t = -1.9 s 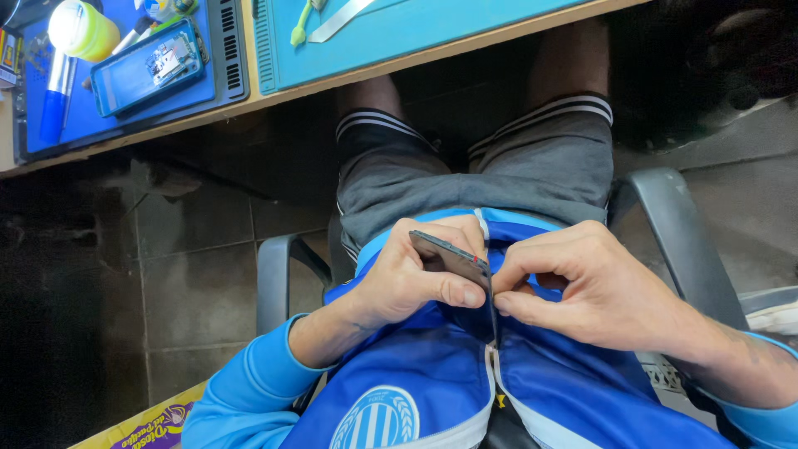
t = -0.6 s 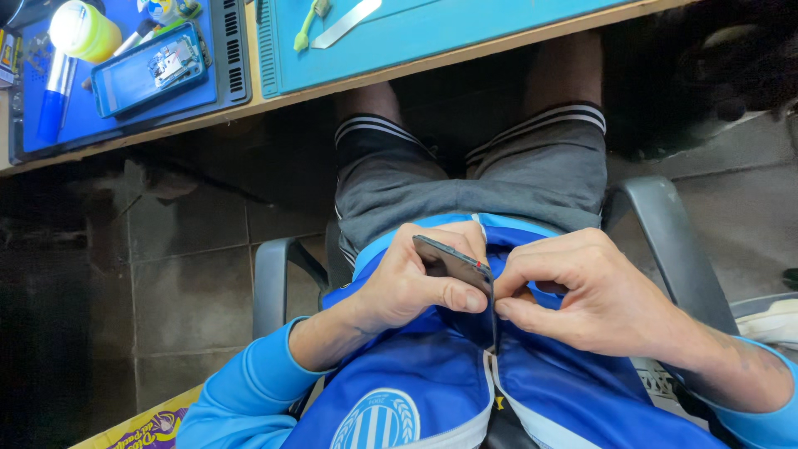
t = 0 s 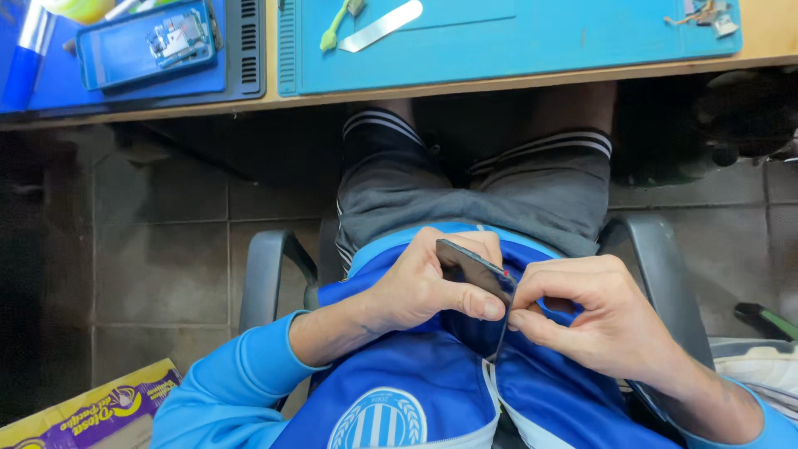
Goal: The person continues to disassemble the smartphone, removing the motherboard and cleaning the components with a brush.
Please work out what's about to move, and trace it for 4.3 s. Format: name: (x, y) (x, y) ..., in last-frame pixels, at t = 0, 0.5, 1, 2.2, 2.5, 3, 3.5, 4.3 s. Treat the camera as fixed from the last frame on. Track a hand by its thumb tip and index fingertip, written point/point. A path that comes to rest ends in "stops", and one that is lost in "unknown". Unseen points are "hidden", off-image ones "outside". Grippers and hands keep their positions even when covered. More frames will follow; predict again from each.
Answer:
opened smartphone: (478, 294) (481, 339) (480, 314) (480, 318) (481, 314) (482, 341) (479, 321) (482, 338)
left hand: (500, 312)/(492, 303) (505, 371)/(493, 350) (502, 337)/(485, 320) (502, 346)/(493, 327) (503, 342)/(494, 322) (504, 372)/(496, 351) (503, 349)/(495, 330) (504, 370)/(496, 349)
right hand: (505, 314)/(522, 321) (514, 353)/(529, 365) (511, 330)/(528, 341) (512, 336)/(527, 345) (512, 330)/(530, 341) (513, 356)/(528, 367) (513, 337)/(528, 349) (512, 353)/(529, 364)

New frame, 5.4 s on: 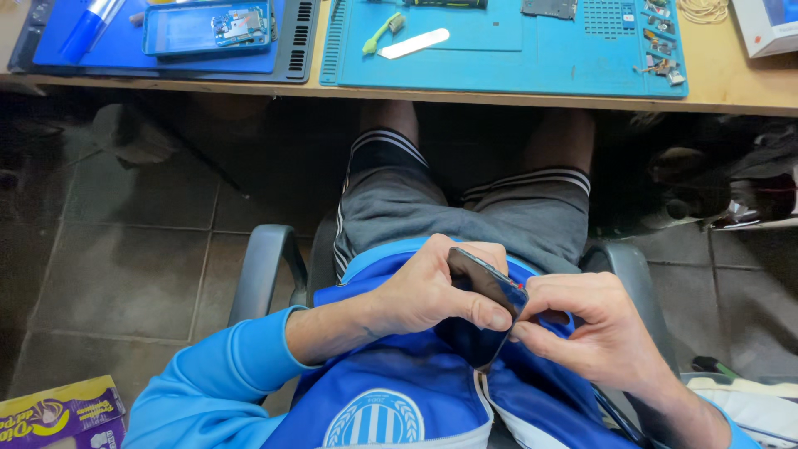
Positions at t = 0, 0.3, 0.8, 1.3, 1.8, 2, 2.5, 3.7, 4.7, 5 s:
opened smartphone: (483, 304) (481, 296) (480, 292) (481, 307) (478, 288) (479, 288) (479, 294) hidden (484, 293) (487, 296)
left hand: (507, 324)/(496, 310) (503, 314)/(499, 302) (505, 308)/(496, 298) (504, 327)/(497, 314) (502, 303)/(495, 292) (504, 302)/(496, 294) (500, 312)/(490, 303) (436, 288)/(447, 304) (499, 325)/(484, 316) (510, 316)/(494, 305)
right hand: (509, 322)/(521, 334) (507, 315)/(521, 325) (506, 311)/(522, 323) (507, 324)/(521, 338) (507, 305)/(518, 318) (505, 307)/(518, 318) (505, 315)/(515, 325) (481, 312)/(474, 311) (514, 326)/(507, 329) (513, 317)/(524, 326)

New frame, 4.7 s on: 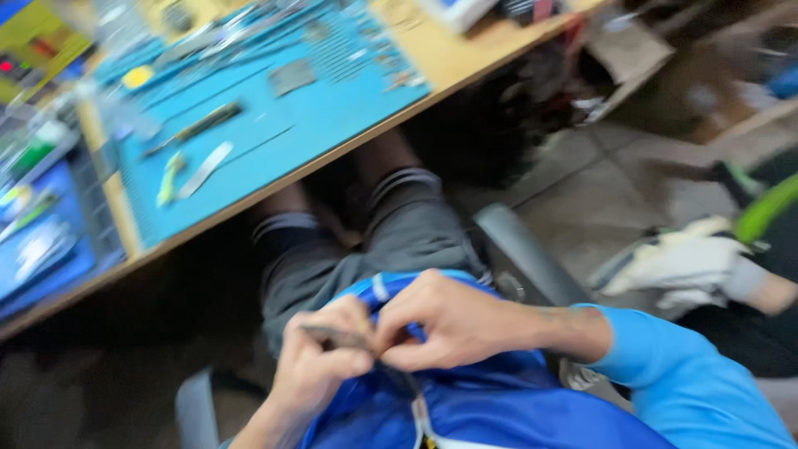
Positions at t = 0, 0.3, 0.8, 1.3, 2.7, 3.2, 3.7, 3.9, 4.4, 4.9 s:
left hand: (373, 363)/(368, 358) (366, 355)/(360, 348) (364, 354)/(356, 346) (359, 361)/(355, 349) (365, 365)/(360, 357) stops
right hand: (387, 355)/(380, 363) (381, 349)/(393, 351) (397, 343)/(409, 347) (400, 344)/(408, 349) (390, 354)/(403, 357) stops

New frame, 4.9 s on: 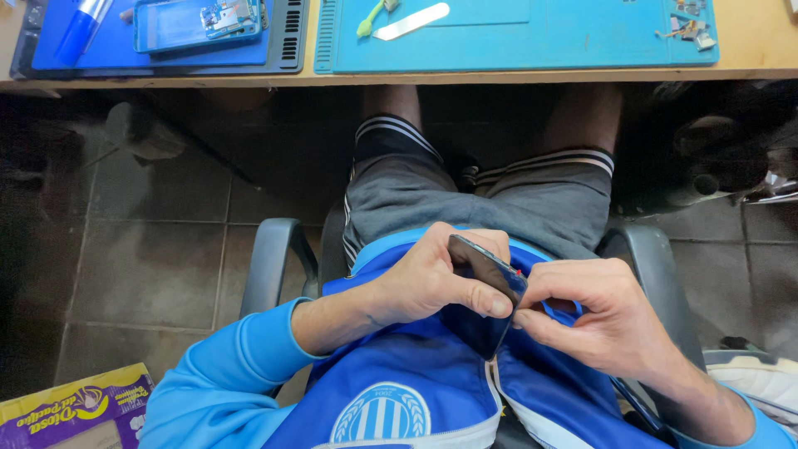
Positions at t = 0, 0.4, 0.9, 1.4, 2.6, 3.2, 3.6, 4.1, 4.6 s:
opened smartphone: (485, 292) (483, 290) (488, 154) outside (512, 58) (506, 45) (504, 42) (505, 30) (510, 39)
flat metal pry tool: (413, 20) (413, 20) (413, 20) (413, 20) outside (409, 34) outside outside outside
left hand: (505, 311)/(495, 300) (505, 308)/(494, 297) (515, 155)/(499, 155) outside (391, 5)/(400, 16) (390, 45)/(397, 45) outside outside outside
right hand: (513, 312)/(522, 322) (513, 310)/(525, 320) (542, 191)/(517, 183) (526, 31)/(536, 21) (523, 90)/(510, 46) (526, 74)/(519, 28) (516, 78)/(517, 16) (493, 74)/(496, 37) (463, 92)/(465, 60)

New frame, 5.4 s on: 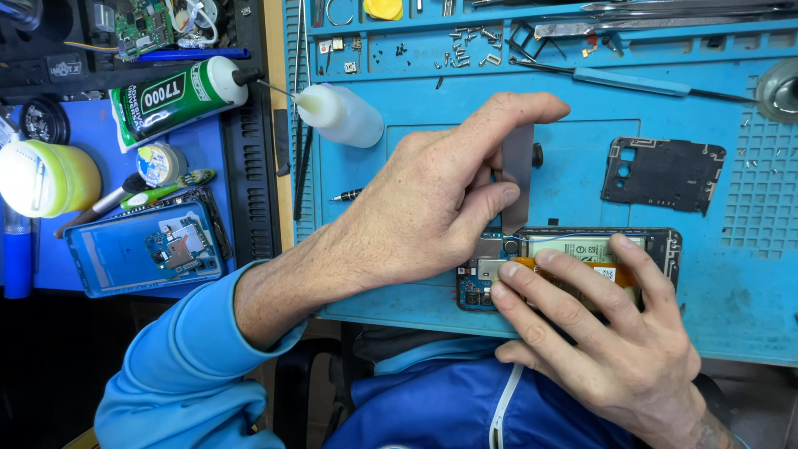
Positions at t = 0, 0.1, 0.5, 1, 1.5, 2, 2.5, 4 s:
opened smartphone: (567, 269) (568, 269) (568, 269) (568, 267) (567, 267) (553, 270) (541, 284) (518, 281)
flat metal pry tool: (517, 175) (519, 175) (521, 171) (521, 166) (503, 145) (494, 190) (459, 239) (425, 257)
left hand: (495, 192)/(557, 113) (497, 192)/(557, 115) (494, 187)/(559, 113) (492, 188)/(558, 115) (488, 157)/(538, 82) (477, 205)/(485, 181) (472, 311)/(471, 252) (421, 310)/(460, 272)
right hand: (490, 348)/(494, 288) (492, 348)/(493, 285) (492, 345)/(494, 286) (490, 344)/(492, 284) (492, 359)/(497, 289) (566, 299)/(566, 280) (512, 279)/(520, 285) (549, 282)/(541, 287)

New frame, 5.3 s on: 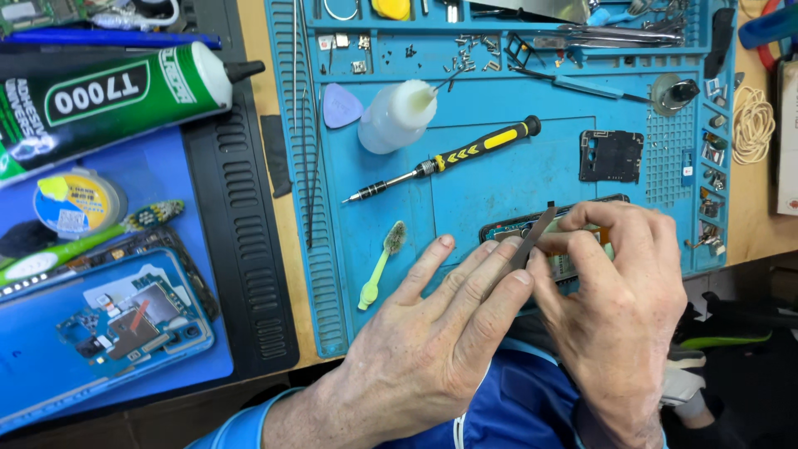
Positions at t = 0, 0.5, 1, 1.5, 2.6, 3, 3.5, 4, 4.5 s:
opened smartphone: (556, 243) (560, 233) (559, 230) (560, 230) (564, 252) (548, 249) stops
flat metal pry tool: (531, 239) (529, 235) (523, 225) (522, 226) (494, 227) (504, 194) stops
left hand: (483, 317)/(524, 277) (474, 321)/(516, 282) (463, 319)/(512, 268) (461, 318)/(510, 269) (490, 285)/(451, 242) (511, 300)/(499, 229) (490, 299)/(492, 233) (484, 307)/(488, 229) (499, 317)/(509, 240)
right hand: (543, 233)/(552, 246) (538, 240)/(539, 255) (529, 234)/(542, 251) (543, 236)/(546, 242) (584, 254)/(592, 211) (564, 271)/(573, 221) (558, 284)/(568, 217) (554, 285)/(563, 215) (552, 286)/(557, 217)

